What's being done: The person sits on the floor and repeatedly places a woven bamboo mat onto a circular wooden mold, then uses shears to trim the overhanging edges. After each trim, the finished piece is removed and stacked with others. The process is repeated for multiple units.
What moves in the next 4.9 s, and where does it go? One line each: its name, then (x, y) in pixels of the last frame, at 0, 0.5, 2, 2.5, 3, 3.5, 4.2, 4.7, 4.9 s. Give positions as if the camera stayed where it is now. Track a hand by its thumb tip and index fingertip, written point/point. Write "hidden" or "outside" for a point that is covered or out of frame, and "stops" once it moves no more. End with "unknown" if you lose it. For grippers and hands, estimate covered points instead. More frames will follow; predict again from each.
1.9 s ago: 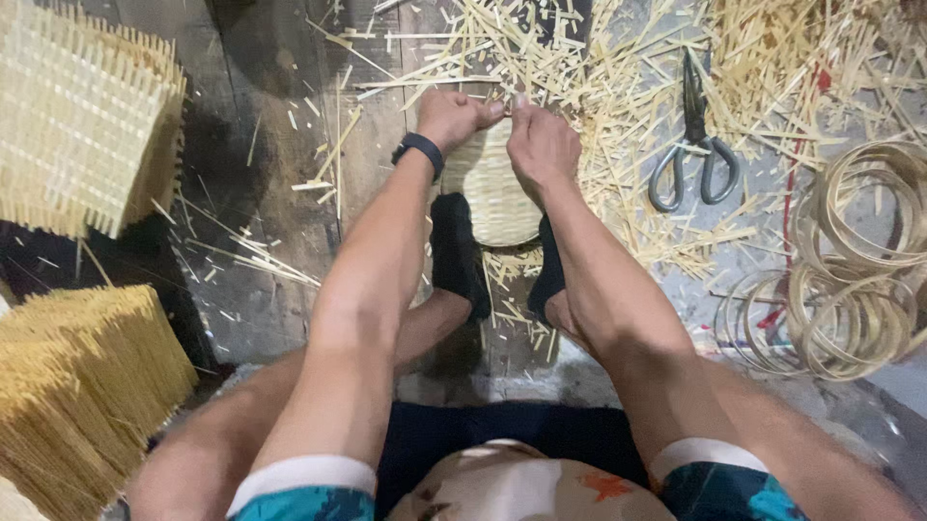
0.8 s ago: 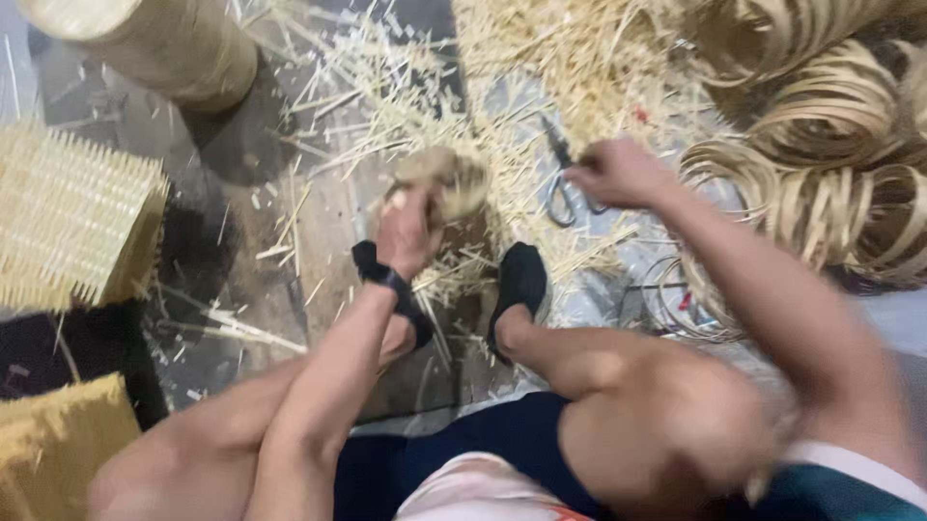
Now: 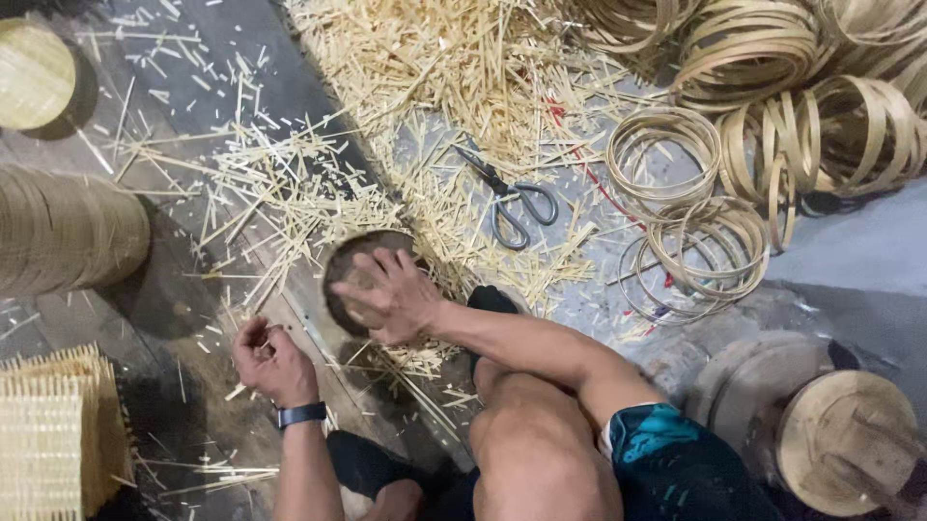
metal shears: (505, 195) (495, 179) (461, 217) (442, 235) (434, 232) (423, 229) (434, 229) (427, 231) (450, 223)
round wooden mold: (371, 282) (389, 274) (378, 285) (373, 289) (374, 286) stops
round woven bamboo tray: (371, 285) (390, 277) (381, 286) (376, 291) (377, 287) stops
left hand: (271, 328)/(260, 320) (420, 289)/(358, 265) (407, 313)/(368, 250) (414, 301)/(343, 271) (399, 317)/(364, 256) (407, 296)/(352, 263) (409, 298)/(346, 272) (407, 303)/(368, 258) (406, 304)/(351, 261)
right hand: (369, 328)/(341, 281) (493, 207)/(511, 176) (468, 233)/(487, 206) (458, 235)/(469, 216) (456, 242)/(467, 212) (446, 237)/(458, 215) (457, 241)/(472, 211) (455, 238)/(460, 214) (470, 218)/(480, 207)

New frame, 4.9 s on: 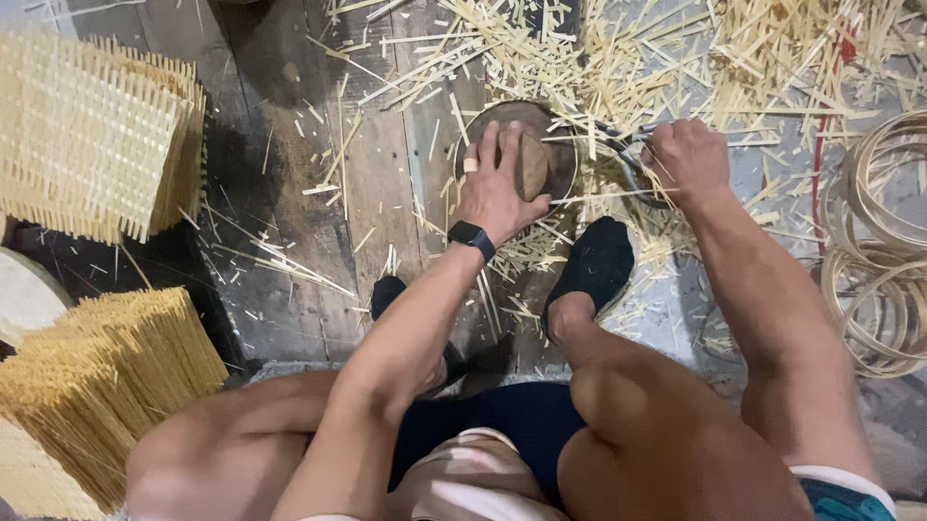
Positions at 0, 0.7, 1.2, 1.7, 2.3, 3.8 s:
metal shears: (623, 142) (603, 140) (736, 129) (756, 129) stops
round wooden mold: (517, 159) (516, 168) (525, 179) (525, 179) (525, 179) (602, 182)
round woven bamboo tray: (517, 162) (516, 169) (524, 171) (523, 182) (525, 181) (481, 167)
left hand: (537, 205)/(513, 125) (512, 218)/(546, 146) (519, 151)/(475, 107) (517, 120)/(509, 115) (476, 178)/(469, 174) (411, 157)/(429, 153)
right hand: (646, 150)/(665, 143) (624, 155)/(644, 141) (715, 167)/(776, 134) (576, 159)/(582, 166) (582, 191)/(583, 191) (627, 211)/(616, 163)

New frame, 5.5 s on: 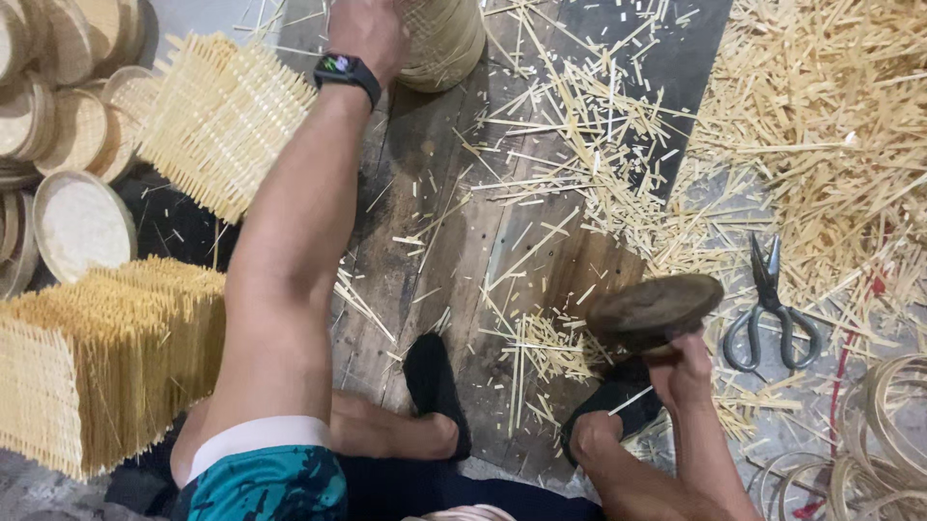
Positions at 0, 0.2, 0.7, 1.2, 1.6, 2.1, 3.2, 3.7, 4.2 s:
round wooden mold: (655, 311) (616, 272) (604, 283) hidden hidden hidden hidden hidden hidden
square woven bamboo mat: (225, 133) (225, 133) (315, 152) (596, 304) (593, 298) (603, 316) stops
thin bamboo hoop: hidden hidden hidden hidden hidden hidden (723, 454) (653, 517) (650, 309)
left hand: (384, 18)/(388, 10) (358, 98)/(333, 45) (341, 185)/(334, 186) (563, 346)/(566, 310) (520, 282)/(512, 278) (467, 260)/(455, 244) (657, 355)/(683, 349) (616, 334)/(609, 408) (527, 269)/(573, 288)
right hand: (673, 334)/(663, 304) (642, 291)/(623, 278) (636, 329)/(624, 334) (632, 315)/(638, 310) (625, 313)/(635, 304) (899, 469)/(923, 470) (771, 467)/(840, 443) (617, 411)/(630, 406) (799, 335)/(743, 317)

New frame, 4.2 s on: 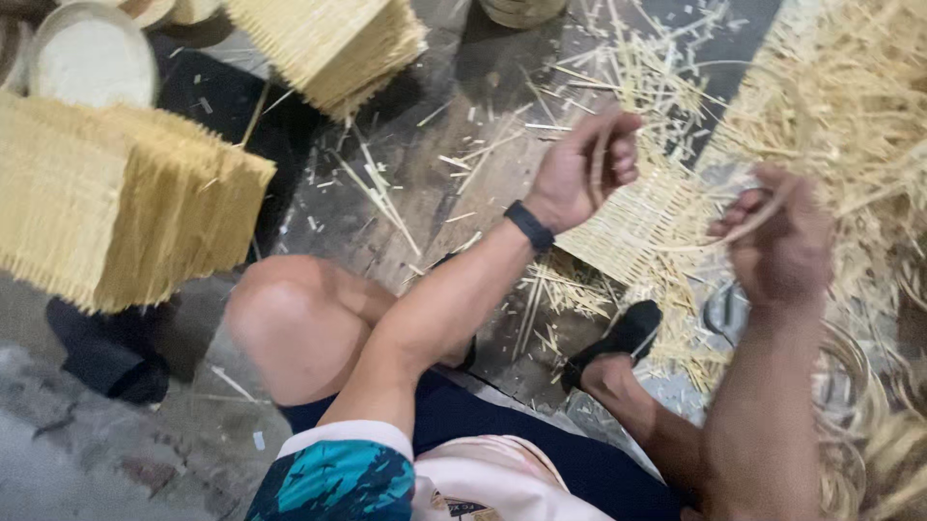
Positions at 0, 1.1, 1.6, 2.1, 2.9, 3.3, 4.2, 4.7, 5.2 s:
square woven bamboo mat: (634, 217) (634, 217) (634, 217) (634, 217) (637, 215) (637, 217) (644, 210) (624, 204) (612, 214)
thin bamboo hoop: (698, 156) (593, 216) (572, 222) (591, 212) (589, 232) (594, 235) (601, 228) (591, 223) (583, 226)
left hand: (606, 112)/(641, 134) (550, 186)/(546, 184) (530, 201)/(522, 196) (551, 188)/(544, 178) (586, 190)/(591, 172) (604, 188)/(606, 183) (612, 178)/(613, 174) (605, 181)/(603, 182) (592, 182)/(587, 168)
right hand: (805, 176)/(760, 173) (639, 231)/(647, 225) (622, 241)/(621, 240) (643, 228)/(646, 226) (544, 262)/(574, 222) (542, 269)/(562, 231) (538, 264)/(561, 226) (621, 193)/(616, 194) (621, 169)/(610, 184)

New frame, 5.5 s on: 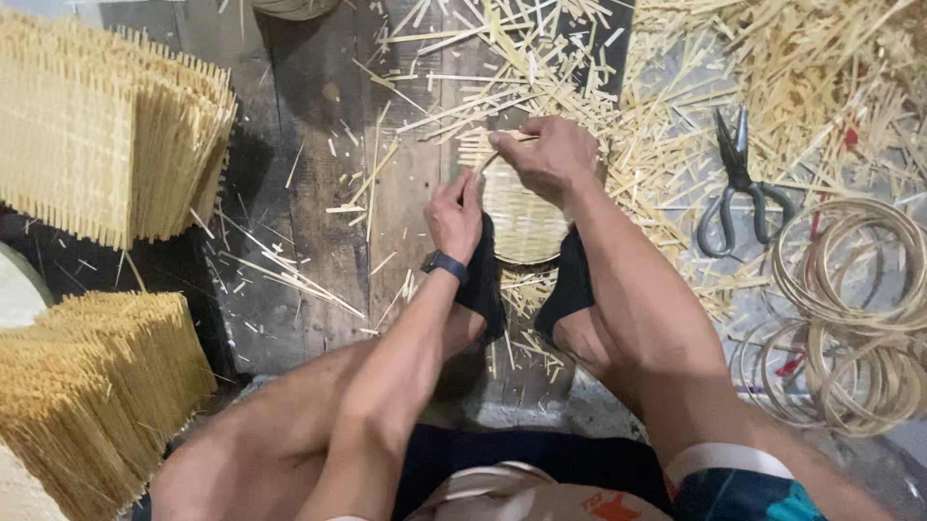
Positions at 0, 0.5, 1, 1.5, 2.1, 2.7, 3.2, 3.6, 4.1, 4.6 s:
metal shears: (740, 185) (740, 185) (740, 185) (740, 185) (740, 185) (728, 175) (705, 204) (609, 244) (626, 224) (624, 204)
round wooden mold: hidden hidden (548, 180) (530, 224) (558, 214) (542, 204) (540, 206) stops
square woven bamboo mat: (523, 203) (517, 216) (556, 207) (530, 230) (557, 219) (544, 207) (543, 207) (541, 211) stops
thin bamboo hoop: (524, 200) (518, 212) (524, 219) (530, 226) (558, 215) (542, 206) (540, 207) stops
left hand: (476, 175)/(468, 176) (474, 179)/(471, 182) (518, 222)/(532, 209) (442, 241)/(448, 226) (509, 228)/(502, 202) (571, 236)/(537, 168) (563, 241)/(532, 170) (562, 241)/(535, 171) (561, 250)/(539, 177) (552, 259)/(553, 181)
right hand: (489, 142)/(519, 137) (533, 110)/(540, 128) (724, 208)/(735, 193) (495, 254)/(491, 191) (592, 194)/(611, 161) (719, 234)/(769, 193) (688, 251)/(704, 229) (601, 258)/(604, 278) (626, 249)/(661, 235) (633, 228)/(664, 219)

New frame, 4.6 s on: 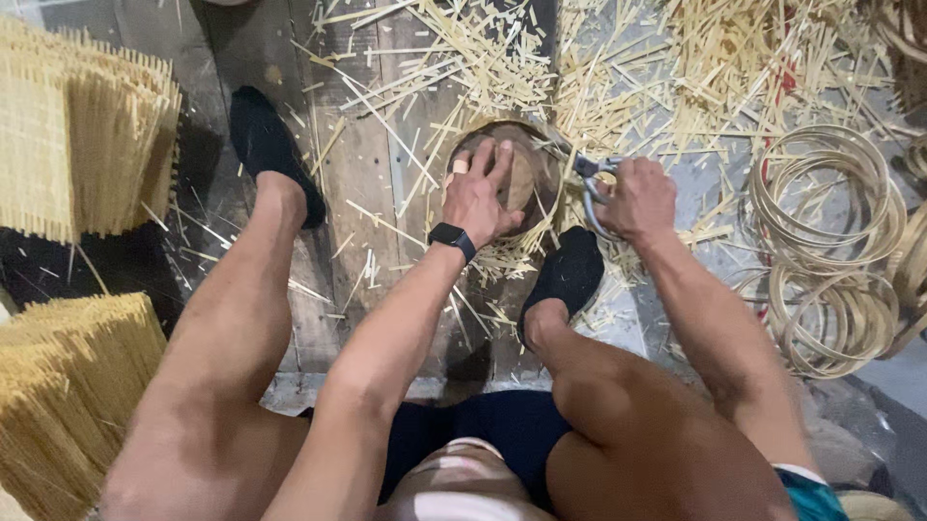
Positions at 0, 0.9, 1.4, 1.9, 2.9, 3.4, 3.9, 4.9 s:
metal shears: (587, 169) (579, 162) (593, 153) (581, 164) (567, 155) (568, 152) (570, 155) (673, 139)
round wooden mold: (503, 177) (491, 181) (489, 183) (484, 180) (491, 180) (491, 182) (489, 178) (503, 196)
square woven bamboo mat: (504, 179) (492, 182) (488, 184) (483, 180) (492, 180) hidden hidden hidden
left hand: (516, 224)/(509, 144) (510, 220)/(494, 139) (520, 219)/(490, 142) (516, 216)/(487, 143) (516, 221)/(498, 146) (490, 231)/(520, 160) (499, 231)/(515, 154) (530, 143)/(526, 136)
right hand: (597, 192)/(627, 181) (597, 177)/(620, 164) (596, 172)/(625, 160) (598, 178)/(619, 167) (582, 174)/(610, 159) (586, 175)/(610, 161) (581, 176)/(612, 166) (555, 182)/(559, 185)

